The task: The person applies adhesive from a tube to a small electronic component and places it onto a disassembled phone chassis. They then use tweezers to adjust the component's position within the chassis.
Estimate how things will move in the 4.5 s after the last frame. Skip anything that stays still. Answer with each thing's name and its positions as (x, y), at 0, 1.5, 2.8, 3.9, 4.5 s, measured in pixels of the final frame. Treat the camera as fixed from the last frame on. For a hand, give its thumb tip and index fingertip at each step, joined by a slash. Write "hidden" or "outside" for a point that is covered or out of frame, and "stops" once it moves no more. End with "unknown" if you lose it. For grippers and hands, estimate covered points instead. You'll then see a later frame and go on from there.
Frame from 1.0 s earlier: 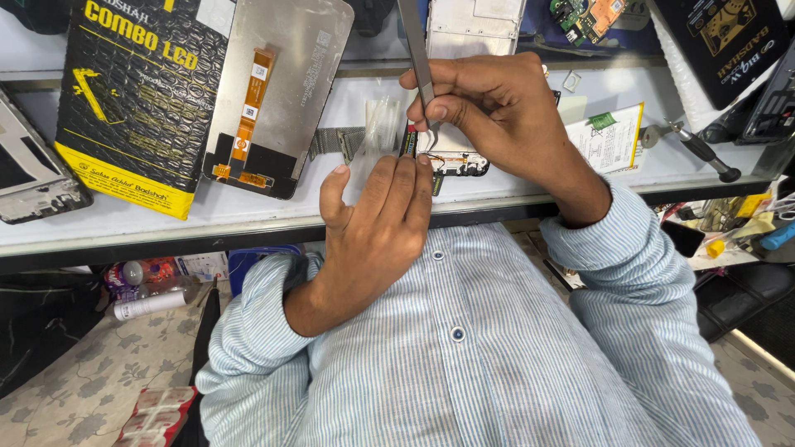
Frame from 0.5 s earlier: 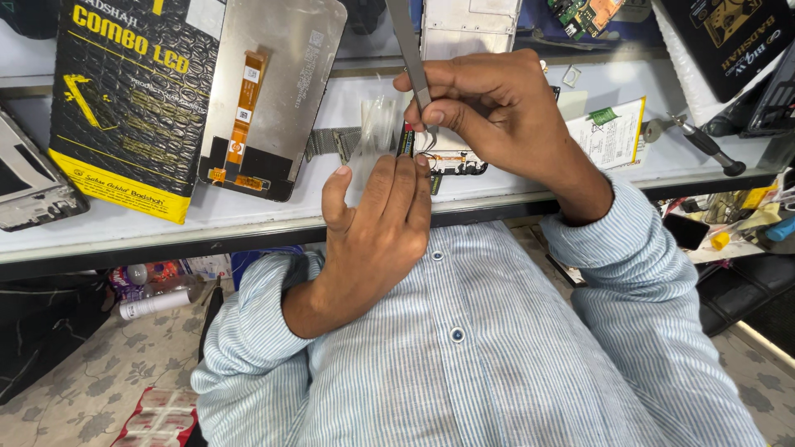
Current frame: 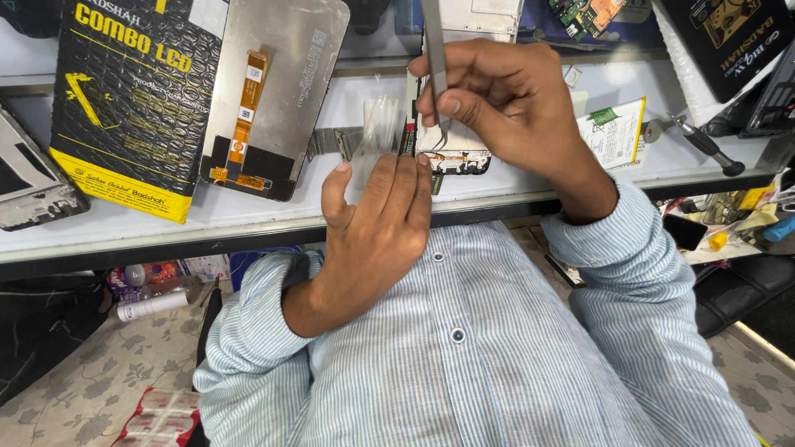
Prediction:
metal curved-tip tweezers: (436, 56) (651, 135) (589, 162) (578, 169) (558, 174)
left hand: (415, 176)/(417, 163) (431, 183)/(431, 154) (440, 183)/(448, 164) (432, 181)/(425, 161) (431, 180)/(414, 143)
right hand: (439, 99)/(425, 67) (612, 151)/(603, 133) (536, 172)/(542, 157) (515, 178)/(526, 160) (494, 171)/(506, 157)

